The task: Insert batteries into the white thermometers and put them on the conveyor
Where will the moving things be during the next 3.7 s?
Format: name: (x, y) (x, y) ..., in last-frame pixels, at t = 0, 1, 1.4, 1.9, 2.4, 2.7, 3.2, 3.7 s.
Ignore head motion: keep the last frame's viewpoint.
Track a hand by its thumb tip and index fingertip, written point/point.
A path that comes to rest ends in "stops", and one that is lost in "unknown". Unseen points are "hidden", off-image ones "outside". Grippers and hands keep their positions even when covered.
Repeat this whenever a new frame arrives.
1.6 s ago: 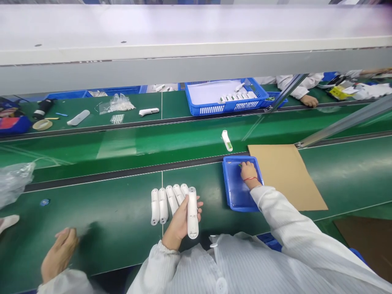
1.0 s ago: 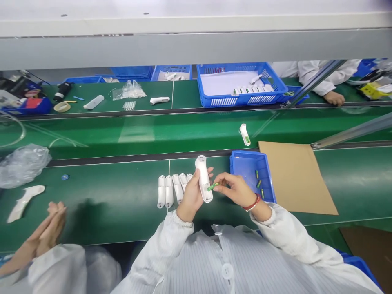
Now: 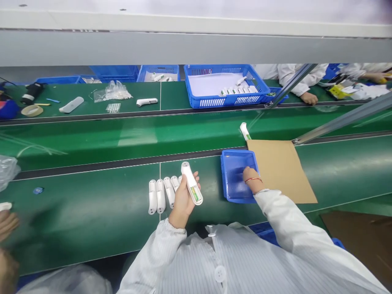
white thermometer: (192, 183) (181, 194) (194, 185) (190, 146) (189, 129) stops
white thermometer: (181, 180) (181, 180) (181, 180) (181, 180) (181, 180) (188, 178) (213, 178) (213, 192)
green battery: hidden (226, 159) (226, 159) (226, 159) (226, 159) (231, 163) (242, 171) (224, 188)
left hand: (186, 174)/(193, 171) (183, 177)/(193, 174) (191, 175)/(200, 176) unknown

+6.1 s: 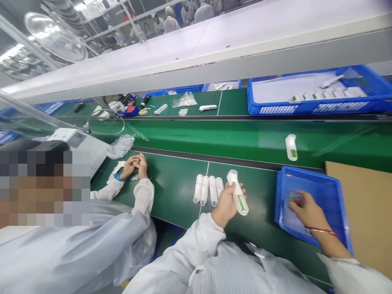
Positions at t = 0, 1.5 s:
white thermometer: (238, 193) (248, 192)
green battery: (241, 203) (250, 205)
left hand: (236, 182)/(235, 182) (246, 185)/(250, 185)

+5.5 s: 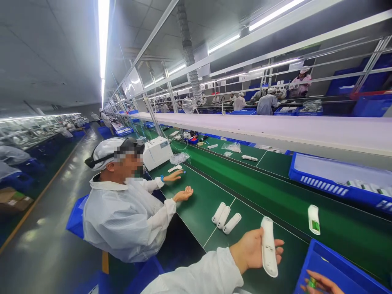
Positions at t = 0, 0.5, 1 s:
white thermometer: (269, 246) (278, 251) (288, 256)

